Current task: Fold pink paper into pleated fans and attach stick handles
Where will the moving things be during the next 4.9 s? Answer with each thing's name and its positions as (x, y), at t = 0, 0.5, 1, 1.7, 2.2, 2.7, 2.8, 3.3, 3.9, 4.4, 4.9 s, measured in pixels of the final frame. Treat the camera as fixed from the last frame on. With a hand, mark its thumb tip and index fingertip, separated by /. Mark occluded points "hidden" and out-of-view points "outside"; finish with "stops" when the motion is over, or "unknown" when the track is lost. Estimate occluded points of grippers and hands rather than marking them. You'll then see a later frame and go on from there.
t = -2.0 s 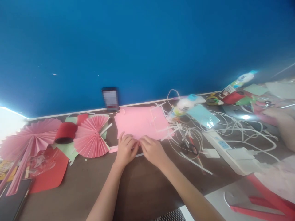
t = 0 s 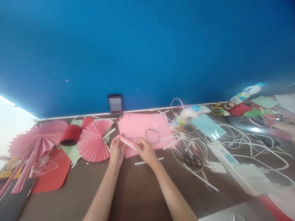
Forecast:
folded pink paper strip: (129, 143) (139, 141) (140, 141) (140, 141) (140, 142) (138, 134) (138, 134) (139, 137) (136, 140) (134, 141) (134, 141)
white tape backing strip: hidden hidden hidden hidden hidden (154, 135) (161, 139) hidden hidden hidden hidden
left hand: (120, 137)/(120, 137) (133, 141)/(133, 142) (136, 145)/(137, 142) (137, 148)/(139, 144) (135, 148)/(139, 145) (125, 139)/(125, 138) (124, 139)/(124, 138) (126, 139)/(126, 139) (131, 141)/(130, 141) (129, 140)/(127, 140) (128, 140)/(128, 139)
right hand: (136, 144)/(135, 139) (138, 144)/(135, 143) (139, 145)/(136, 141) (140, 147)/(137, 143) (140, 146)/(138, 144) (170, 135)/(170, 134) (178, 135)/(176, 134) (153, 138)/(153, 131) (144, 143)/(139, 141) (141, 147)/(135, 142) (139, 147)/(133, 142)

